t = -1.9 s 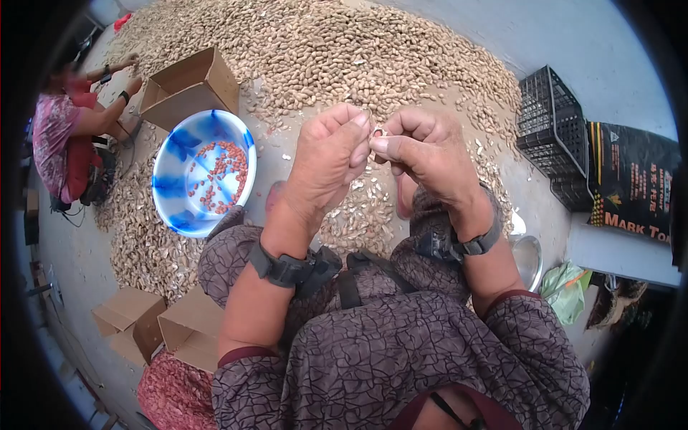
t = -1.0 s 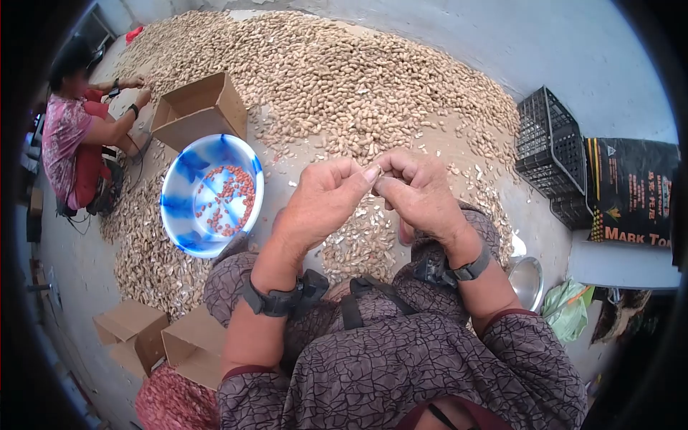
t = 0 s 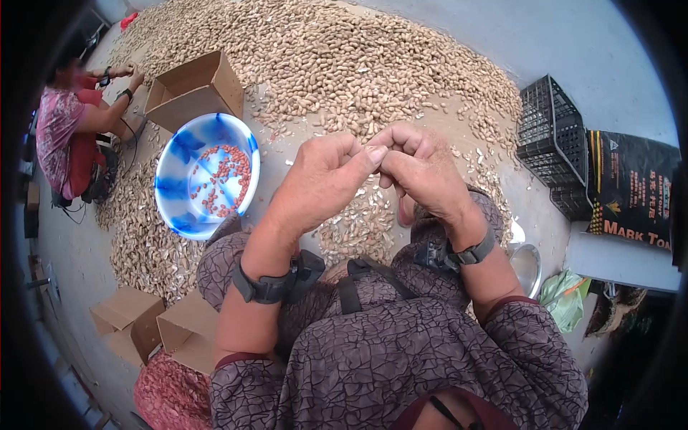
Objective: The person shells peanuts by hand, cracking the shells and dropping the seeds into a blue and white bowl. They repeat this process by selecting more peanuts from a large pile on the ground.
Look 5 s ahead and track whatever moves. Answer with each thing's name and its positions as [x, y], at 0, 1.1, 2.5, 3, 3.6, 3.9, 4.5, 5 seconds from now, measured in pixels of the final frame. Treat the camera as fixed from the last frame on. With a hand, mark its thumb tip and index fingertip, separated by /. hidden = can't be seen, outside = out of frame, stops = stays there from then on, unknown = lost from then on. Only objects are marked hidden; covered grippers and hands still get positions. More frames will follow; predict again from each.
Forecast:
cracked peanut pod: [378, 161] [378, 133] [462, 180] [480, 173] [449, 132] [457, 125] hidden hidden
left hand: [379, 156]/[361, 174] [368, 120]/[384, 154] [454, 186]/[459, 210] [468, 177]/[503, 149] [437, 134]/[456, 139] [429, 128]/[445, 132] [408, 133]/[416, 141] [402, 130]/[410, 143]
right hand: [382, 158]/[374, 159] [387, 129]/[384, 136] [475, 188]/[461, 161] [491, 187]/[471, 156] [460, 140]/[445, 126] [465, 127]/[460, 124] [452, 187]/[450, 184] [422, 161]/[422, 160]

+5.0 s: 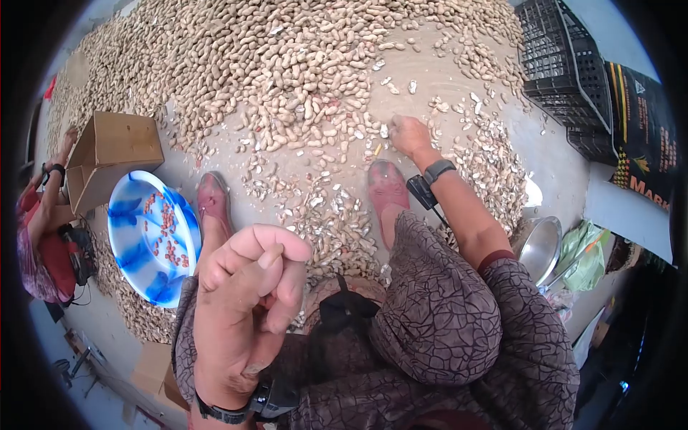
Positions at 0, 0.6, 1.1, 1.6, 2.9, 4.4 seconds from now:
left hand: [269, 248]/[305, 249] [293, 251]/[319, 253] [297, 271]/[324, 275] [300, 274]/[324, 275] [272, 285]/[294, 290] [259, 287]/[284, 291]
right hand: [394, 132]/[394, 128] [390, 152]/[393, 156] [377, 127]/[379, 121] [379, 129]/[378, 133] [363, 102]/[366, 94] [355, 90]/[352, 93]

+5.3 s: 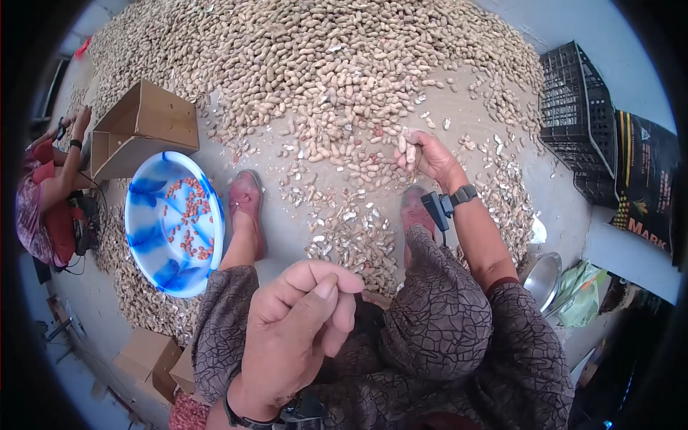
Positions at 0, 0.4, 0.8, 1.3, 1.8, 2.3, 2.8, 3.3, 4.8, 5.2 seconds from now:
handful of red peanut kernels: hidden [181, 270] [139, 247] hidden hidden hidden hidden hidden hidden hidden
handful of unshelled peanuts: [407, 152] [440, 164] [457, 216] hidden hidden hidden hidden hidden hidden hidden
peanut pod: hidden hidden hidden [267, 418] [297, 380] [335, 399] [335, 389] [335, 408] [294, 328] [308, 324]
left hand: [332, 285]/[360, 282] [162, 222]/[184, 217] [125, 233]/[131, 225] [87, 254]/[111, 210] [290, 399]/[318, 348] [332, 406]/[376, 347] [355, 414]/[394, 371] outside/[390, 408] [267, 283]/[318, 262] [283, 276]/[332, 276]
right hand: [407, 135]/[398, 142] [440, 148]/[420, 141] [460, 200]/[433, 188] outside/[291, 406] [306, 365]/[317, 330] outside/[292, 379] [315, 404]/[330, 370] [320, 425]/[318, 372] [290, 376]/[300, 362] [315, 374]/[318, 372]

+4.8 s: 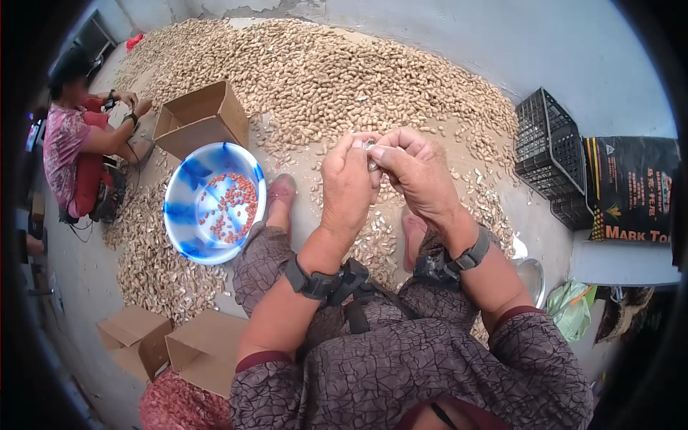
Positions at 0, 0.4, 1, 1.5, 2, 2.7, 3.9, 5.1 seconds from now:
peanut pod: [371, 155] [376, 157] [392, 158] [392, 169] hidden hidden hidden hidden
peanut pod: hidden hidden hidden hidden hidden [420, 184] [395, 172] [409, 167]
left hand: [361, 141]/[379, 141] [365, 144]/[383, 151] [389, 158]/[399, 152] [389, 181]/[401, 181] [383, 184]/[397, 180] [390, 166]/[404, 168] [391, 155]/[399, 159] [410, 183]/[425, 160]
right hand: [376, 151]/[377, 155] [380, 169]/[382, 165] [402, 152]/[397, 163] [400, 172]/[397, 175] [396, 176]/[403, 183] [423, 129]/[397, 166] [398, 165]/[390, 163] [410, 166]/[391, 169]

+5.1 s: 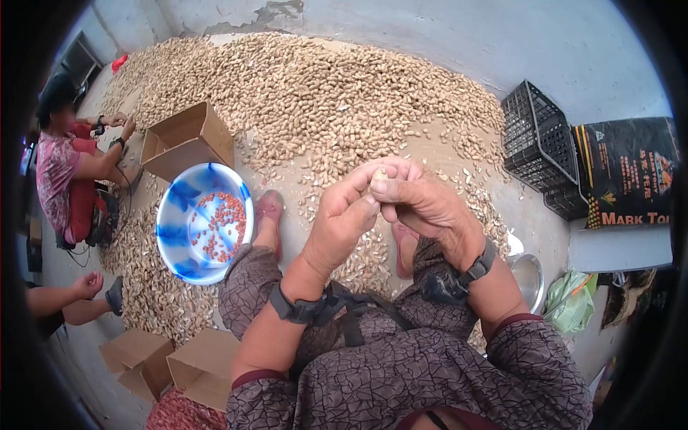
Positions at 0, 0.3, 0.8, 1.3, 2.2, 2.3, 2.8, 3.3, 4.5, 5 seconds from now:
peanut pod: [380, 181] [377, 179] [371, 183] [368, 179] [359, 168] [360, 168] [362, 169] [376, 181] [356, 166] [360, 177]
left hand: [381, 197]/[398, 170] [387, 190]/[400, 171] [361, 182]/[386, 160] [356, 183]/[379, 164] [352, 172]/[366, 162] [351, 173]/[364, 161] [353, 172]/[363, 164] [372, 180]/[374, 183] [342, 161]/[365, 153] [352, 162]/[360, 173]
right hand: [378, 180]/[362, 184] [377, 176]/[360, 184] [372, 170]/[356, 178] [362, 178]/[357, 190] [369, 163]/[357, 161] [371, 164]/[358, 161] [370, 170]/[360, 168] [380, 177]/[370, 176] [363, 180]/[359, 180] [365, 187]/[371, 186]

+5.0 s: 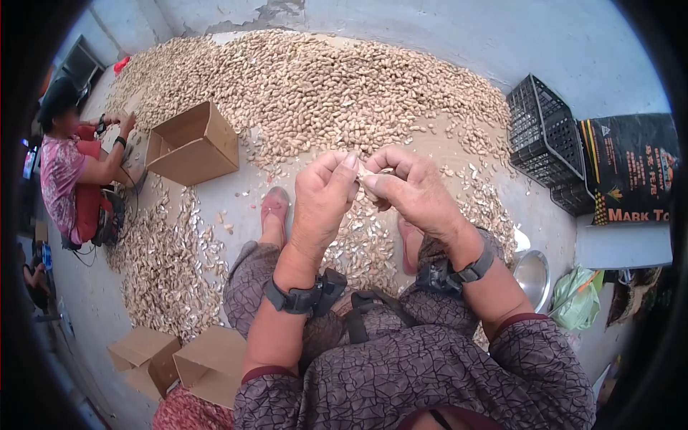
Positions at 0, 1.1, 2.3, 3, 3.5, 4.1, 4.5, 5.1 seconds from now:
peanut pod: [363, 173] [366, 167] [356, 161] [367, 166] [373, 166] [358, 154] hidden hidden
left hand: [355, 158]/[363, 169] [342, 162]/[355, 173] [355, 169]/[358, 165] [349, 159]/[377, 160] [355, 176]/[384, 172] [350, 158]/[364, 149] [340, 161]/[354, 158] [330, 162]/[348, 158]
right hand: [368, 183]/[374, 182] [383, 160]/[373, 169] [370, 163]/[363, 164] [355, 182]/[351, 167] [361, 172]/[356, 176] [362, 150]/[364, 170] [350, 148]/[355, 174] [351, 160]/[356, 180]

